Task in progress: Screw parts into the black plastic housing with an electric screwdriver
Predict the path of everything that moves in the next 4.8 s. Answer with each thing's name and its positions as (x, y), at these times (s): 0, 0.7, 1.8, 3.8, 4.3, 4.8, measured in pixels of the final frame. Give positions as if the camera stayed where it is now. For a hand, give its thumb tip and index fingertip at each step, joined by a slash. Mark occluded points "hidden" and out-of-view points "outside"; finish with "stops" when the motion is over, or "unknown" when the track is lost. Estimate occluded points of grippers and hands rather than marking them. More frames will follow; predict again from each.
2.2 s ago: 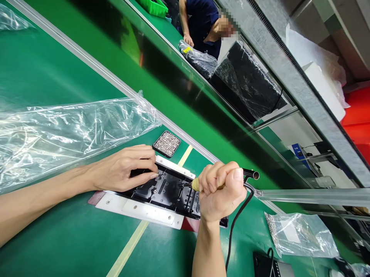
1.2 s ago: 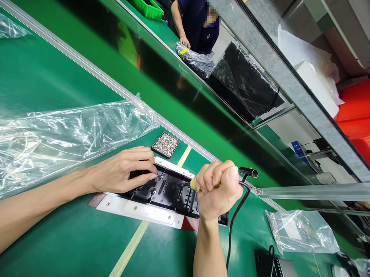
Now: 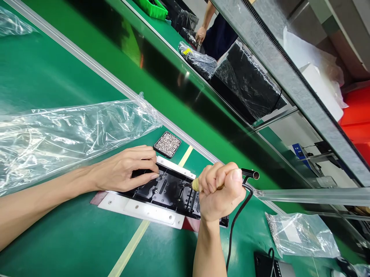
long black plastic housing: (172, 191) (172, 191) (172, 191) hidden hidden (152, 170)
yellow-handled corded tool: (213, 183) (212, 183) (214, 185) hidden (287, 188) (271, 187)

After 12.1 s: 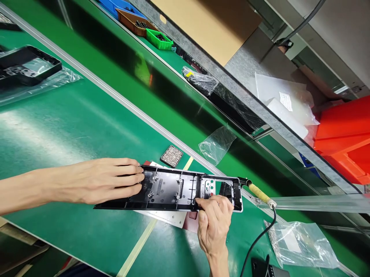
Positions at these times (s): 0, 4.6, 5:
yellow-handled corded tool: (259, 193) (209, 205) (208, 205)
left hand: (126, 183)/(141, 191) (145, 146)/(144, 138) (165, 186)/(168, 191)
right hand: (204, 210)/(195, 203) (225, 189)/(213, 210) (221, 188)/(210, 210)

